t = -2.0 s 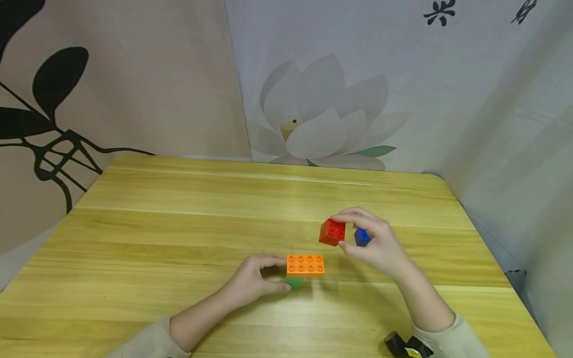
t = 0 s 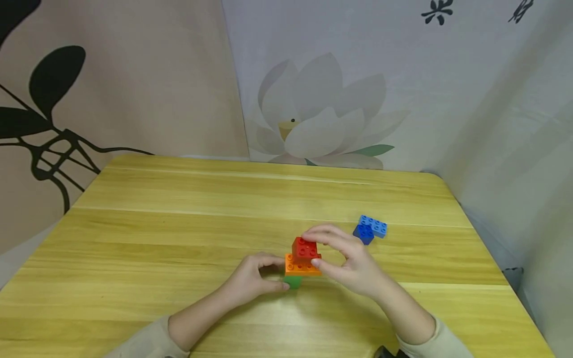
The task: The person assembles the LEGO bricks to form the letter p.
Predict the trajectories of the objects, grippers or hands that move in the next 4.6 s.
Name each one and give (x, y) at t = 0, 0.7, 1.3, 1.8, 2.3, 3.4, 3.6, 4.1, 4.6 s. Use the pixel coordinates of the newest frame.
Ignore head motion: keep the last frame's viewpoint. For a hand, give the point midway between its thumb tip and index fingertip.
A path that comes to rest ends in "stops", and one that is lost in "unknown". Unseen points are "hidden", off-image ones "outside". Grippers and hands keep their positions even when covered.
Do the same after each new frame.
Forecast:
right hand: (301, 250) (296, 254) (294, 256) (296, 256) (296, 256) (294, 256) stops

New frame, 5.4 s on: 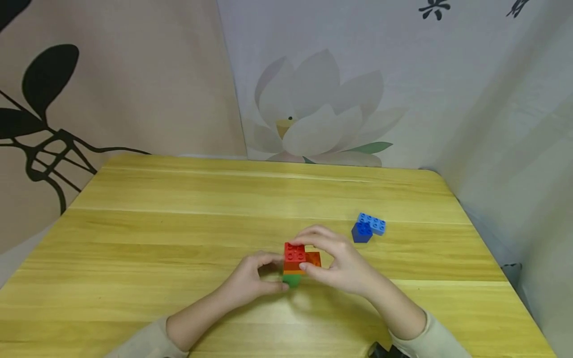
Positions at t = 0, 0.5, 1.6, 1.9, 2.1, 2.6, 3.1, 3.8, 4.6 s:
left hand: (285, 274) (286, 271) (286, 263) stops
right hand: (289, 254) (301, 247) (353, 239) (359, 234) (361, 231) stops

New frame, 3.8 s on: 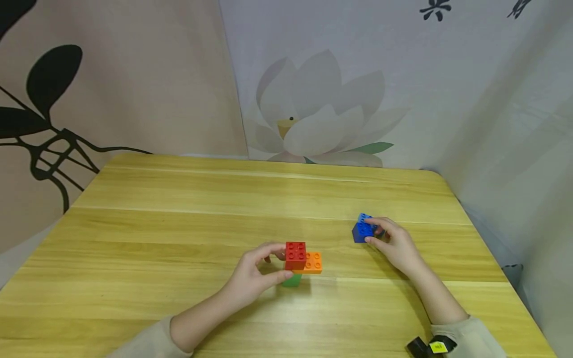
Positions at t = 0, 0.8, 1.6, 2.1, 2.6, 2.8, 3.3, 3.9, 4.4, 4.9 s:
dark blue square brick: (363, 232) (363, 229) (357, 231) (349, 239) (344, 247) (340, 249) (328, 253) stops
right hand: (360, 230) (361, 227) (355, 230) (351, 239) (344, 248) (340, 249) (327, 252) (322, 256) stops

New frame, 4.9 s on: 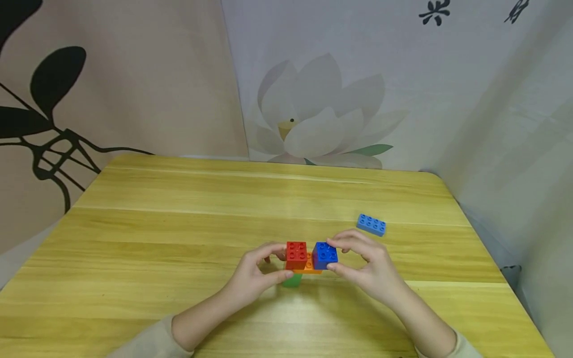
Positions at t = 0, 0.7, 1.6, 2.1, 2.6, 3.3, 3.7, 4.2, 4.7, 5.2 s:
right hand: (323, 255) (322, 255) (323, 254) (337, 243) (352, 226) (362, 219) (366, 219) stops

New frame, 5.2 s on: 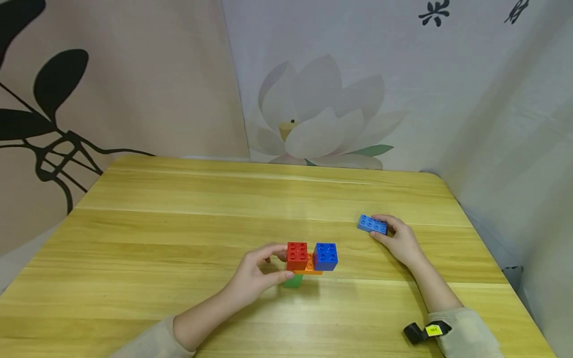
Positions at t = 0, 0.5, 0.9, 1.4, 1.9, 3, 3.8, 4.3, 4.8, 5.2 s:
light blue long brick: (372, 225) (372, 225) (373, 224) (374, 221) (373, 218) (364, 219) (356, 226) (344, 232) (329, 237) (317, 243)
right hand: (366, 224) (367, 224) (368, 223) (368, 221) (367, 219) (360, 220) (352, 229) (339, 234) (323, 240) (310, 245)

